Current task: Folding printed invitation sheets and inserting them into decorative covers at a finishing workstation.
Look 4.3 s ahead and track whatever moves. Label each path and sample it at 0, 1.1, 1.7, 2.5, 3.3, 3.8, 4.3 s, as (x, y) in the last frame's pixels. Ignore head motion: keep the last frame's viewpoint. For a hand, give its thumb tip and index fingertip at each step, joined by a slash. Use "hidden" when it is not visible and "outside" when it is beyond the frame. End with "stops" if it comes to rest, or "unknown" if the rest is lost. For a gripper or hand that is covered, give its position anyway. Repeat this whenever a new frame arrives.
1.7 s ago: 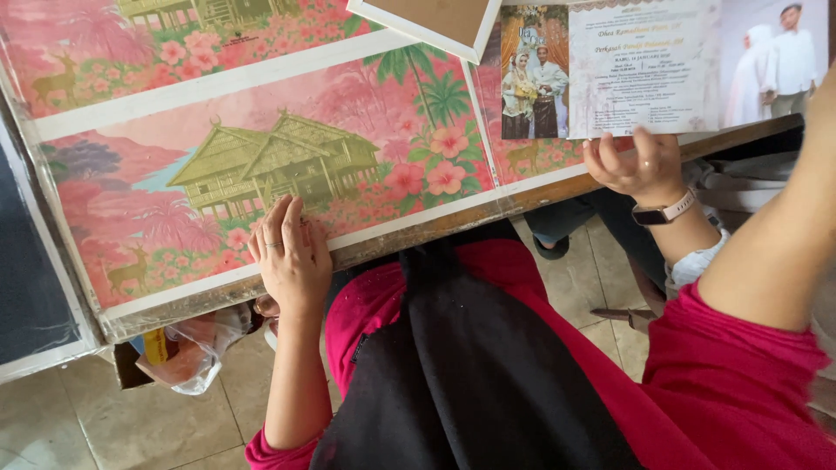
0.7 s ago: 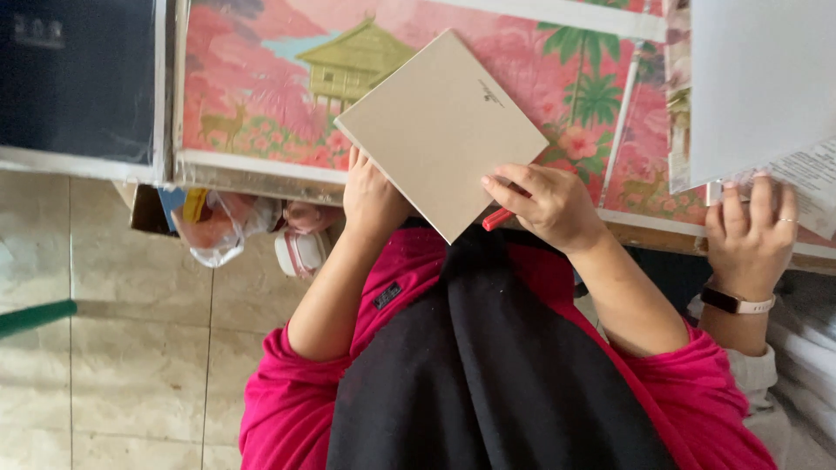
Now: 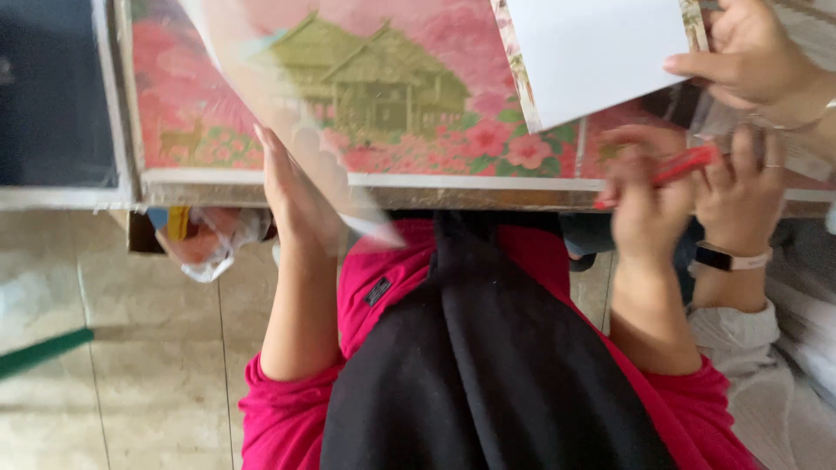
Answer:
square white-bordered cardboard cover: (294, 117) (436, 119) (496, 64) stops
floral folded invitation sheet: (598, 55) (577, 54) (592, 107) (533, 257) (605, 134) (529, 174) (510, 187)
red stick-shaped tool: (664, 174) (686, 91) (699, 142) (658, 108) stops
left hand: (282, 133)/(292, 104) (382, 127)/(370, 139) (475, 126)/(473, 110) (506, 202)/(508, 197) (420, 128)/(471, 96) (452, 168)/(441, 133) (449, 177)/(415, 131)
right hand: (622, 153)/(611, 139) (658, 65)/(675, 51) (768, 97)/(696, 119) (566, 225)/(574, 165) (665, 180)/(684, 169) (585, 191)/(611, 171) (588, 162)/(621, 129)

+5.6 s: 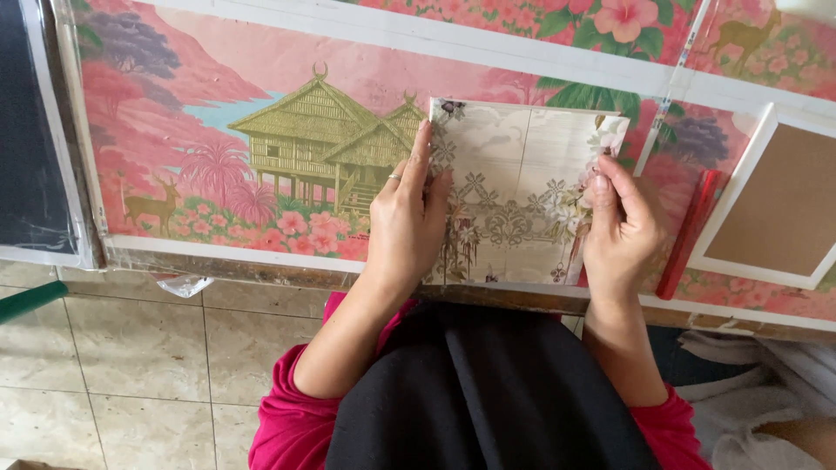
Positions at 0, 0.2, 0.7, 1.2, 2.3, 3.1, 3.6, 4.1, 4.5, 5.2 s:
square white-bordered cardboard cover: (525, 183) (525, 183) (525, 183) (525, 183) (525, 183) (525, 183) (525, 183) (525, 183) (664, 153) (666, 146)
floral folded invitation sheet: (516, 193) (515, 190) (561, 228) (600, 339) (625, 403) (591, 437) (685, 419) outside outside outside
left hand: (444, 177)/(428, 126) (445, 175)/(431, 124) (472, 236)/(440, 173) (490, 357)/(481, 290) (498, 427)/(535, 388) (486, 347)/(481, 355) (436, 302)/(409, 311) (539, 195)/(552, 192) (565, 184)/(628, 211) (501, 97)/(478, 109)
right hand: (598, 177)/(601, 159) (600, 171)/(601, 154) (652, 226)/(662, 216) (715, 326)/(710, 326) (755, 396)/(806, 425) outside outside outside outside outside

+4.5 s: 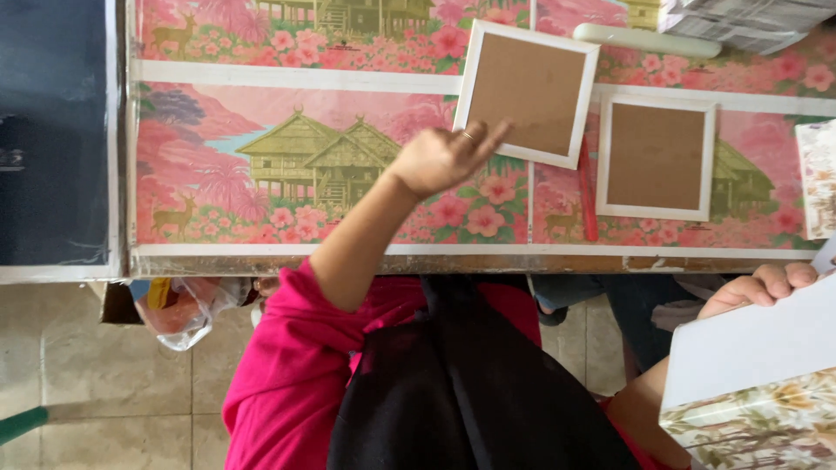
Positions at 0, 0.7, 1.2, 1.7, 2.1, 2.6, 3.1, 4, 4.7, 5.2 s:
square white-bordered cardboard cover: (526, 94) (526, 91) (523, 72) (455, 151) (455, 151) (455, 151) (455, 151) hidden hidden hidden
floral folded invitation sheet: (758, 372) (743, 358) (755, 340) (505, 220) (491, 231) (473, 246) (457, 176) (458, 166) stops
left hand: (474, 130)/(510, 124) (416, 80)/(405, 93) (508, 103)/(510, 92) (425, 224)/(436, 203) (420, 234)/(416, 238) (419, 241)/(422, 221) (398, 169)/(394, 130) (399, 158)/(392, 121) stops
right hand: (815, 297)/(812, 286) (781, 270)/(796, 236) (780, 270)/(786, 232) (582, 202)/(590, 188) (549, 230)/(582, 206) (532, 233)/(538, 213) (509, 169)/(509, 162) (512, 166)/(516, 151) (510, 157)/(511, 145) (510, 155)/(510, 144)

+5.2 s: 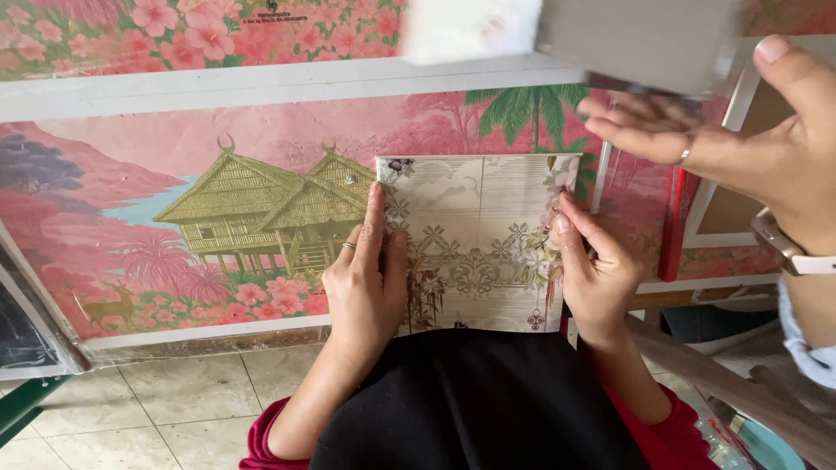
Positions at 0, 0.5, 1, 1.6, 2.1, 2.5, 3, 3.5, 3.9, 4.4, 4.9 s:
floral folded invitation sheet: (477, 244) (479, 244) (480, 245) (478, 244) (481, 243) (482, 247) (479, 247) (480, 248) (481, 249) (474, 244) (475, 273)
left hand: (394, 237)/(380, 191) (394, 236)/(380, 191) (393, 236)/(377, 190) (399, 237)/(383, 191) (399, 235)/(384, 190) (400, 237)/(385, 191) (397, 238)/(380, 191) (399, 238)/(382, 189) (399, 241)/(381, 190) (408, 232)/(380, 194) (406, 249)/(385, 217)
right hand: (559, 218)/(562, 200) (557, 217)/(560, 198) (560, 217)/(562, 198) (555, 218)/(559, 199) (564, 213)/(566, 196) (563, 214)/(565, 195) (557, 217)/(559, 199) (558, 215)/(558, 199) (560, 214)/(560, 198) (556, 230)/(562, 204) (539, 278)/(553, 258)

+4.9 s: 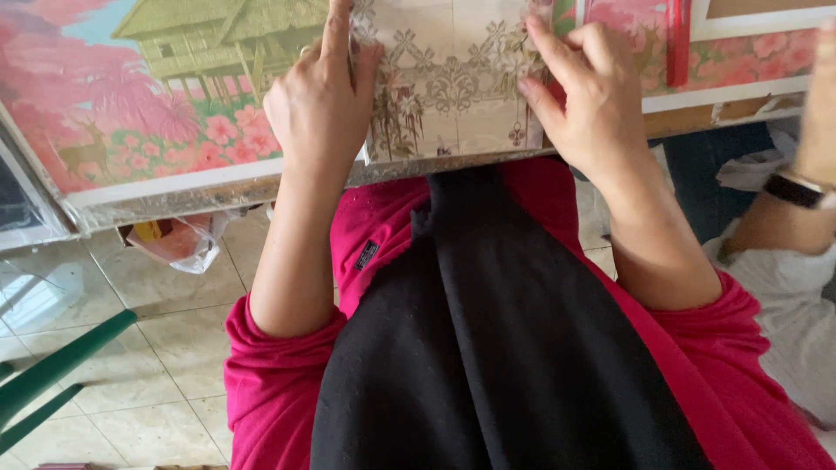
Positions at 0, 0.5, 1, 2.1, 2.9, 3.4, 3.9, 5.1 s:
square white-bordered cardboard cover: hidden hidden hidden (496, 96) (450, 62) outside stops
floral folded invitation sheet: (451, 68) (450, 90) (451, 90) (436, 52) (132, 109) (479, 92) (506, 154) (472, 128)
left hand: (374, 48)/outside (396, 142)/(374, 73) (392, 139)/(383, 82) (467, 114)/(471, 82) outside (503, 276)/(501, 227) (345, 155)/(354, 115) (387, 108)/(394, 87)
right hand: (525, 77)/(532, 17) (529, 97)/(534, 52) (532, 166)/(523, 115) (507, 113)/(503, 77) (503, 95)/(482, 52) (572, 60)/(583, 17) (584, 133)/(608, 65) (554, 91)/(571, 59)

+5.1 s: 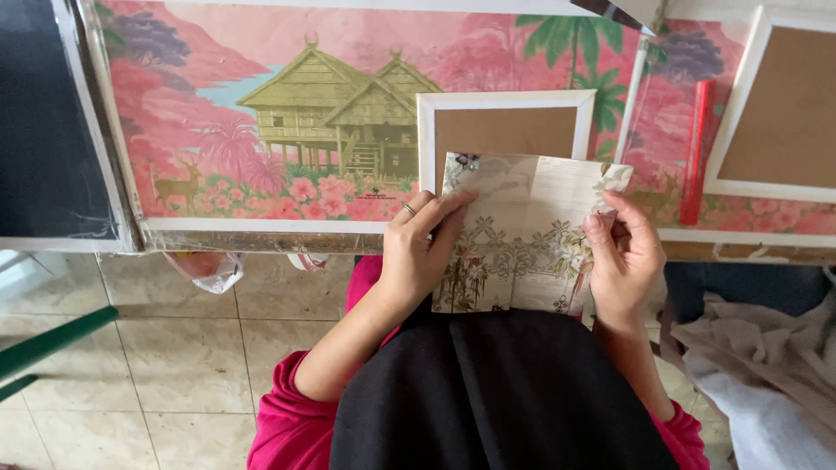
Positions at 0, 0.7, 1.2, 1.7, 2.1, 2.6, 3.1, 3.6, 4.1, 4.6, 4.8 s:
floral folded invitation sheet: (522, 235) (509, 162) (511, 152) (509, 212) (497, 199) (501, 175) (506, 165) stops
left hand: (459, 210)/(471, 197) (443, 147)/(433, 106) (440, 141)/(434, 106) (441, 179)/(451, 150) (431, 174)/(429, 140) (431, 155)/(416, 111) (433, 152)/(417, 108) (436, 150)/(418, 107) (435, 150)/(417, 107) (434, 145)/(426, 103) (434, 144)/(426, 102)
right hand: (590, 215)/(608, 194) (578, 138)/(582, 125) (586, 150)/(592, 143) (580, 210)/(587, 193) (565, 170)/(570, 152) (568, 146)/(571, 127) (570, 141)/(576, 128) (575, 137)/(584, 115) (575, 138)/(583, 116) (582, 122)/(581, 100) (584, 126)/(582, 104)

